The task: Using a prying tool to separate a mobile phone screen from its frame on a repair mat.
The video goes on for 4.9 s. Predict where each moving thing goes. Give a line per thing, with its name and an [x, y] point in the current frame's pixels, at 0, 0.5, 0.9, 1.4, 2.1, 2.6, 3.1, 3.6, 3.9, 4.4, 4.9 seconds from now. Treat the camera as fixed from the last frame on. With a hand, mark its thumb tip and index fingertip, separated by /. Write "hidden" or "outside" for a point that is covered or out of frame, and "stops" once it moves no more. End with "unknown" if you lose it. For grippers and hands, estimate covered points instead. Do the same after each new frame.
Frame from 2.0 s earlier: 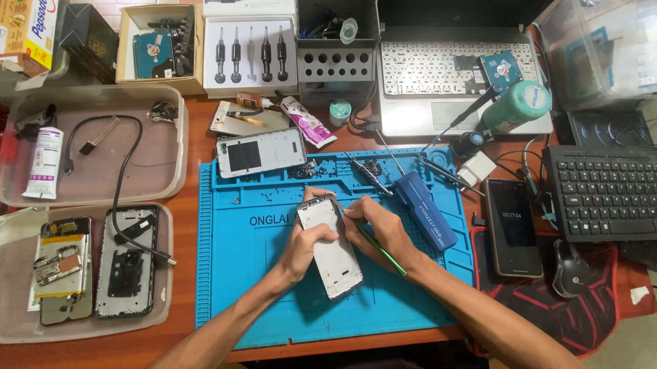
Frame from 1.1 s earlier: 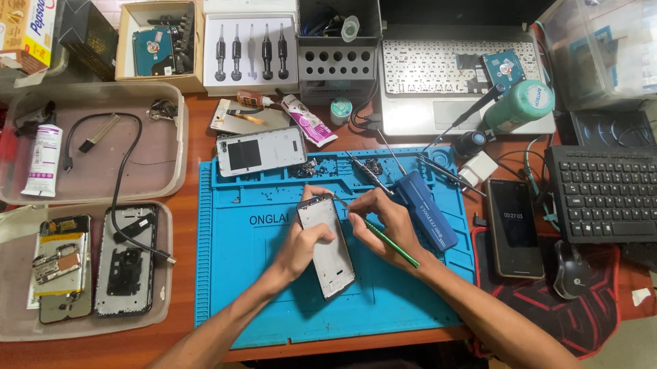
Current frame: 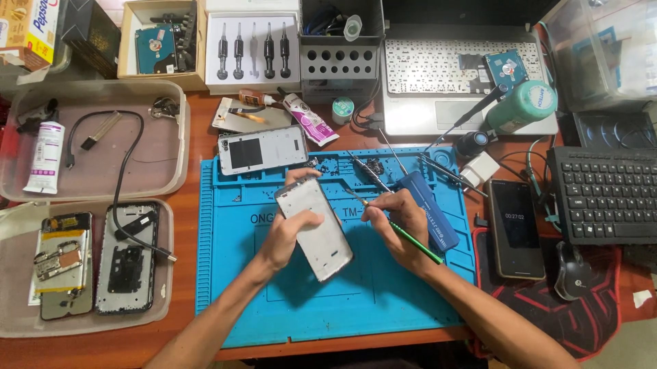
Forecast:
phone frame with silver plate: [314, 230] [294, 208] [308, 203] [280, 200] [281, 199] [283, 200] [290, 203] [305, 215] [313, 218] [321, 223] [326, 227]
green-handled prying tool: [396, 228] [379, 233] [398, 222] [386, 248] [377, 243] [377, 243] [379, 247] [373, 245] stops
left hand: [320, 219]/[322, 177] [304, 200]/[299, 171] [333, 226]/[323, 172] [308, 196]/[312, 180] [309, 196]/[314, 180] [312, 199]/[316, 182] [319, 204]/[323, 188] [339, 219]/[337, 198] [343, 227]/[346, 206] [348, 231]/[360, 220] [353, 241]/[368, 232]
right hand: [371, 211]/[371, 206] [341, 219]/[336, 216] [356, 206]/[352, 219] [356, 223]/[355, 206] [353, 226]/[355, 224] [354, 229]/[356, 232] [352, 232]/[357, 236] [346, 231]/[350, 230] [348, 230]/[353, 231] [348, 232]/[353, 229] [348, 229]/[349, 221]

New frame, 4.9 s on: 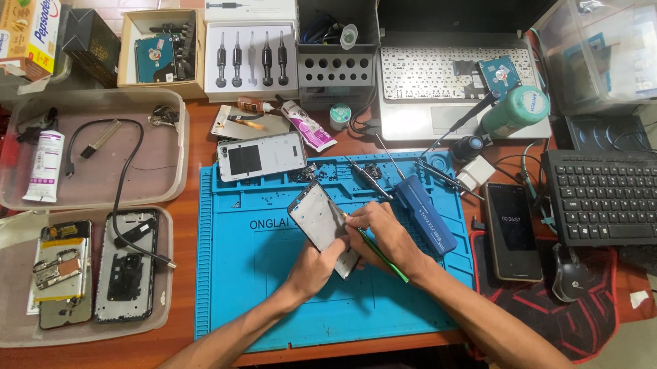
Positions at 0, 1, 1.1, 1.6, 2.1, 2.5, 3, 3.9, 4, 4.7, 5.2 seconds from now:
green-handled prying tool: [373, 245] [368, 244] [368, 244] [382, 232] [378, 244] [363, 252] [361, 249] [363, 251] [363, 250] [357, 244] [361, 249]
left hand: [352, 244]/[367, 235] [354, 243]/[368, 253] [356, 244]/[368, 255] [360, 237]/[358, 225] [318, 212]/[326, 198] [319, 213]/[325, 198] [318, 213]/[323, 198] [319, 215]/[326, 201] stops
right hand: [347, 232]/[348, 224] [341, 229]/[345, 226] [342, 229]/[345, 225] [349, 208]/[343, 209] [353, 217]/[344, 201] [339, 241]/[340, 234] [336, 236]/[340, 231] [339, 235]/[341, 234] [338, 235]/[341, 232] [334, 227]/[339, 226] [337, 232]/[340, 230]

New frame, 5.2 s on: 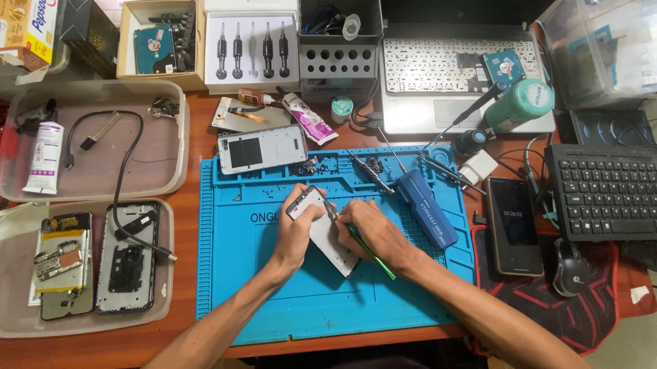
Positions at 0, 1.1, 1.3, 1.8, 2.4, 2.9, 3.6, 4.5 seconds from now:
phone frame with silver plate: [323, 231] [327, 234] [328, 234] [330, 235] [334, 240] [333, 243] [346, 246] [325, 231]
green-handled prying tool: [362, 243] [360, 241] [359, 239] [361, 238] [363, 236] [369, 240] [390, 225] [372, 241]
left hand: [321, 210]/[328, 196] [324, 212]/[331, 198] [324, 215]/[332, 200] [326, 216]/[335, 202] [329, 219]/[339, 208] [329, 220]/[336, 210] [351, 237]/[352, 198] [321, 221]/[321, 178]
right hand: [338, 226]/[341, 224] [335, 225]/[340, 221] [334, 225]/[340, 220] [336, 222]/[342, 218] [338, 219]/[345, 219] [343, 221]/[345, 212] [351, 197]/[349, 197] [343, 222]/[344, 213]

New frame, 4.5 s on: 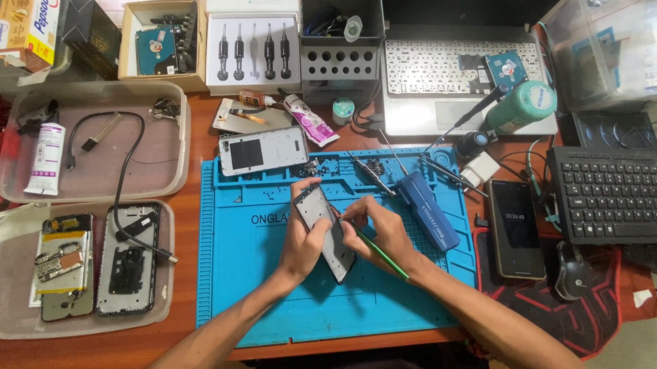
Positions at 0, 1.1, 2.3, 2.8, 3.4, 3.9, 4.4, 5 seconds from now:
green-handled prying tool: [373, 244] [369, 246] [369, 243] [370, 244] [374, 248] [375, 250] [374, 248] [382, 231]
left hand: [322, 223]/[322, 180] [327, 230]/[329, 188] [328, 231]/[332, 188] [329, 233]/[333, 192] [330, 232]/[333, 191] [329, 233]/[334, 192] [330, 232]/[334, 192] [327, 221]/[327, 179]
right hand: [344, 224]/[345, 215] [339, 222]/[344, 224] [342, 221]/[347, 222] [342, 223]/[346, 224] [347, 224]/[353, 228] [344, 229]/[352, 231] [345, 227]/[350, 229] [357, 213]/[352, 204]

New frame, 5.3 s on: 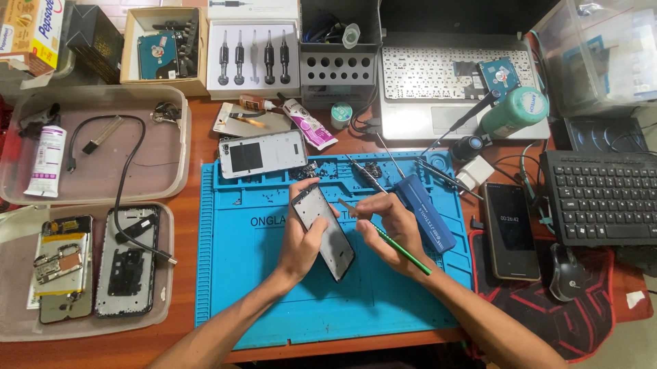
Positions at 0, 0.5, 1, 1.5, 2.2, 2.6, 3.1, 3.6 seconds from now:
green-handled prying tool: [388, 239] [371, 239] [370, 243] [366, 239] [373, 245] [362, 245] [362, 243] [361, 240]
right hand: [358, 221]/[357, 209] [344, 223]/[345, 219] [341, 224]/[345, 222] [340, 222]/[344, 220] [342, 230]/[346, 223] [335, 232]/[339, 224] [336, 230]/[342, 224] [336, 226]/[342, 220]

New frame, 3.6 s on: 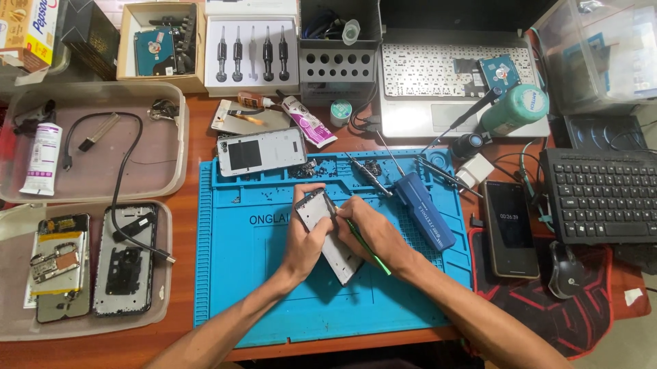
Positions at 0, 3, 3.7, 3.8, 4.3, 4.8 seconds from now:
phone frame with silver plate: [330, 236] [336, 212] [334, 207] [334, 210] [321, 209] [306, 208]
green-handled prying tool: [360, 238] [370, 236] [371, 232] [369, 234] [370, 236] [389, 240]
right hand: [336, 225]/[341, 218] [334, 246]/[354, 222] [334, 240]/[356, 219] [333, 242]/[353, 220] [332, 242]/[352, 224] [371, 220]/[364, 211]

